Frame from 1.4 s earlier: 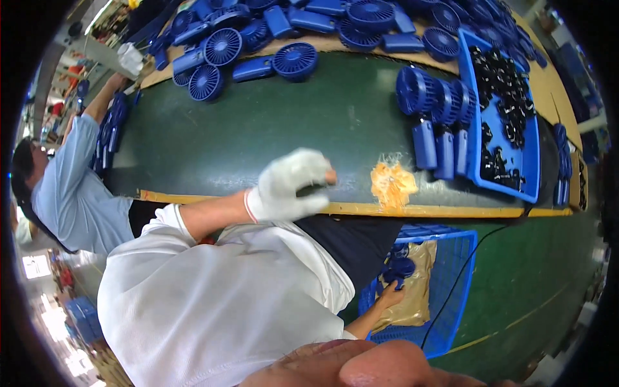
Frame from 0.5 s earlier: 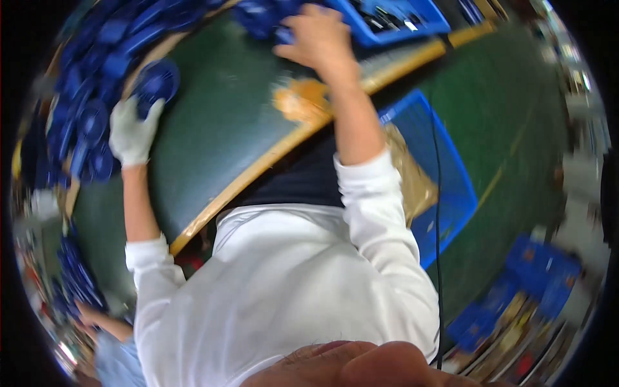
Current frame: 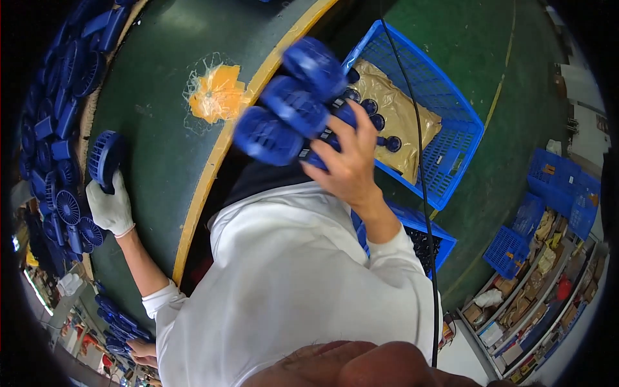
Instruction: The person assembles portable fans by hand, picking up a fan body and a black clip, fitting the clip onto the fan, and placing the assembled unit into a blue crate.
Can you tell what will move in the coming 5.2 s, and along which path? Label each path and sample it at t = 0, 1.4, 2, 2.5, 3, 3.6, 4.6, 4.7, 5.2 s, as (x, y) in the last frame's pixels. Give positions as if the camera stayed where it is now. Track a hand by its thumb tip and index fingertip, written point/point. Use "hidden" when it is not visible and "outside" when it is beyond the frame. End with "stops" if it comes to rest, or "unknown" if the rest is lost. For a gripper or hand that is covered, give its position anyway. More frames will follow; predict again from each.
blue handheld fan: (104, 174) (111, 174) (104, 174) (94, 199) (112, 164) (127, 169) (173, 34) stops
blue handheld fan: hidden hidden hidden hidden hidden hidden (137, 213) (144, 209) (168, 199)
small black clip: hidden hidden outside (120, 171) (132, 164) hidden (182, 33) stops
left hand: (115, 171)/(102, 180) (134, 172)/(117, 172) (121, 161)/(118, 176) (103, 190)/(123, 176) (135, 163)/(141, 158) (134, 181)/(155, 169) (148, 222)/(130, 220) (158, 216)/(136, 218) (180, 207)/(159, 206)
right hand: (311, 161)/(315, 145) outside outside (122, 178)/(120, 167) (129, 136)/(137, 152) (137, 179)/(133, 156) outside outside outside

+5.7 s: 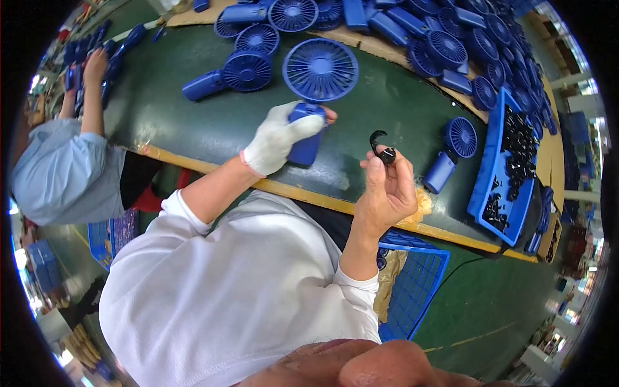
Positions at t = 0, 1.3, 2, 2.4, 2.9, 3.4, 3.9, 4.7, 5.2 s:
blue handheld fan: (314, 100) (351, 131) (430, 139) (427, 134) stops
blue handheld fan: (227, 77) (227, 77) (228, 80) (238, 89) (289, 128) (287, 125) (329, 108) (352, 125) (390, 144)
small black clip: (382, 148) hidden hidden (427, 136) stops
small black clip: hidden hidden hidden hidden hidden (506, 184) (376, 155) (333, 138) (409, 137)
left hand: (318, 118)/(327, 116) (340, 150)/(334, 163) (220, 94)/(208, 67) (239, 99)/(227, 86) (282, 137)/(281, 117) (280, 133)/(274, 118) (332, 121)/(339, 119) (350, 151)/(337, 154) (355, 154)/(355, 156)
right hand: (371, 160)/(383, 146) (351, 140)/(337, 150) (430, 138)/(441, 146) (509, 189)/(510, 191) (506, 188)/(509, 186) (486, 167)/(496, 162) (372, 158)/(377, 147) (380, 144)/(355, 149) (375, 149)/(391, 136)

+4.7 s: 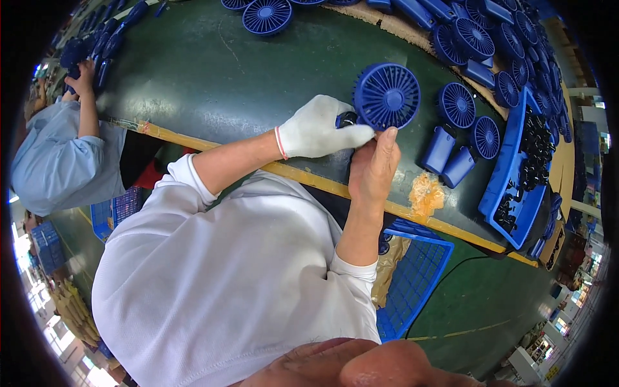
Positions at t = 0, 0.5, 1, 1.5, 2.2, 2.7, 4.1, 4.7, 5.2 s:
blue handheld fan: (474, 151) (474, 151) (474, 151) (474, 151) (474, 151) (474, 151) (474, 151) (473, 173) (472, 193)
blue handheld fan: (449, 127) (449, 127) (449, 127) (449, 127) (449, 127) (449, 127) (449, 127) (449, 127) (471, 161)
blue handheld fan: (369, 106) (411, 133) (483, 140) (484, 145) (484, 145) (484, 145) (484, 145) hidden hidden
blue handheld fan: hidden hidden (276, 141) (286, 148) (325, 113) (335, 80) (371, 136) (476, 151) (422, 171)
small black clip: (347, 119) (430, 127) (483, 138) (484, 145) (484, 145) (484, 145) (484, 145) hidden hidden
small black clip: hidden hidden hidden hidden (411, 174) (381, 145) hidden hidden hidden
left hand: (364, 135)/(350, 136) (370, 139)/(369, 140) (262, 135)/(259, 100) (285, 174)/(286, 123) (321, 128)/(302, 108) (338, 96)/(345, 100) (346, 114)/(359, 143) (419, 120)/(422, 117) (404, 166)/(418, 149)
right hand: (398, 130)/(370, 133) (391, 136)/(411, 124) (487, 138)/(492, 154) (510, 192)/(517, 189) (388, 186)/(396, 179) (362, 151)/(373, 150) (343, 136)/(357, 122) (477, 141)/(469, 146) (401, 192)/(420, 183)

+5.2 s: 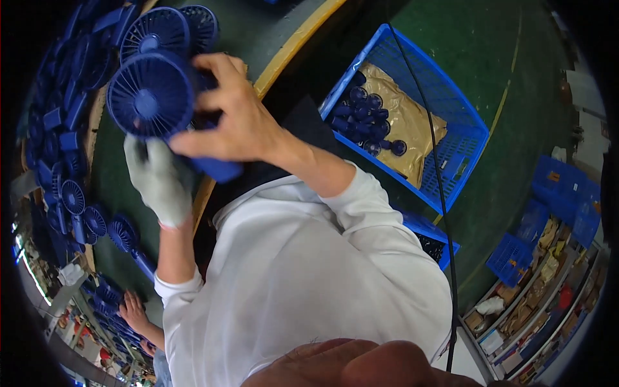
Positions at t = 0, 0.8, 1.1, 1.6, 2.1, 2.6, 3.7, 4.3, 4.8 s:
blue handheld fan: (174, 114) (366, 121) (361, 111) hidden hidden hidden hidden hidden hidden
blue handheld fan: (131, 245) (131, 245) (131, 245) (140, 237) (148, 200) (142, 184) (115, 158) (127, 150) (147, 137)
small black clip: hidden hidden hidden hidden hidden outside (160, 99) (161, 139) (177, 120)
left hand: (164, 141)/(152, 122) (381, 149)/(364, 139) (371, 152)/(368, 141) (153, 245)/(128, 245) (167, 210)/(128, 197) (152, 196)/(135, 198) (116, 168)/(132, 154) (131, 168)/(145, 167) (125, 167)/(153, 152)
right hand: (184, 150)/(191, 110) (374, 119)/(366, 119) (349, 112)/(346, 115) (330, 58)/(333, 57) outside outside (127, 155)/(123, 133) (151, 176)/(146, 161) (134, 147)/(147, 161)

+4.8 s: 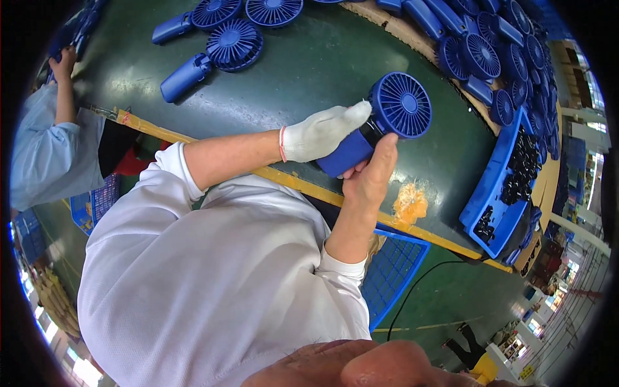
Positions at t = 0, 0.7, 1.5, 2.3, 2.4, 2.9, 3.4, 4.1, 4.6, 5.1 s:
blue handheld fan: (379, 124) (402, 138) (468, 161) stops
blue handheld fan: (213, 59) (213, 59) (214, 58) (329, 144) (333, 147) (324, 138) (414, 124) (403, 105) (408, 135) (426, 147)
small black clip: (371, 131) (392, 139) (465, 162) stops
small black clip: hidden hidden hidden hidden hidden (425, 161) (444, 144) (384, 112) (402, 143) (418, 145)
left hand: (367, 110)/(373, 145) (371, 118)/(379, 149) (219, 67)/(211, 39) (315, 167)/(333, 118) (319, 165)/(326, 124) (309, 140)/(308, 124) (409, 126)/(401, 143) (399, 132)/(381, 135) (403, 122)/(392, 158) (402, 123)/(399, 133)
right hand: (393, 137)/(361, 130) (425, 142)/(385, 128) (496, 192)/(497, 199) (493, 186)/(487, 186) (468, 170)/(465, 170) (417, 157)/(421, 156) (435, 145)/(448, 148) (410, 148)/(405, 144) (425, 138)/(387, 140) (406, 145)/(423, 134)

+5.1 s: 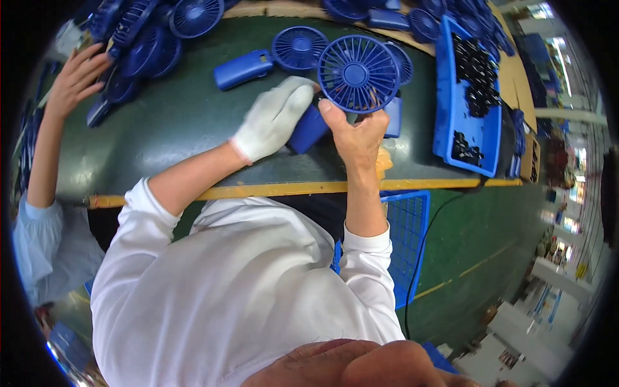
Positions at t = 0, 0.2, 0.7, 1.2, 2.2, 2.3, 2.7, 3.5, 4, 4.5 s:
blue handheld fan: (339, 95) (371, 87) (361, 86) stops
blue handheld fan: (273, 58) (279, 57) (275, 82) (272, 123) (263, 89) (260, 88) (274, 81) (298, 99) (301, 105) (400, 87)
small black clip: (337, 97) (346, 94) (364, 89) stops
small black clip: hidden hidden hidden hidden (296, 125) (295, 123) (317, 117) (274, 121) hidden hidden
left hand: (304, 86)/(313, 97) (278, 66)/(271, 47) (266, 106)/(260, 72) (267, 138)/(258, 112) (285, 122)/(284, 102) (284, 123)/(282, 99) (287, 122)/(281, 104) (288, 128)/(287, 126) (262, 101)/(293, 111) (337, 120)/(334, 102)
right hand: (321, 104)/(337, 85) (361, 93)/(375, 89) (465, 104)/(474, 106) (465, 104)/(468, 103) (284, 131)/(290, 121) (280, 133)/(285, 121) (321, 122)/(325, 119) (318, 110)/(286, 119) (280, 122)/(296, 103) (396, 87)/(397, 94)

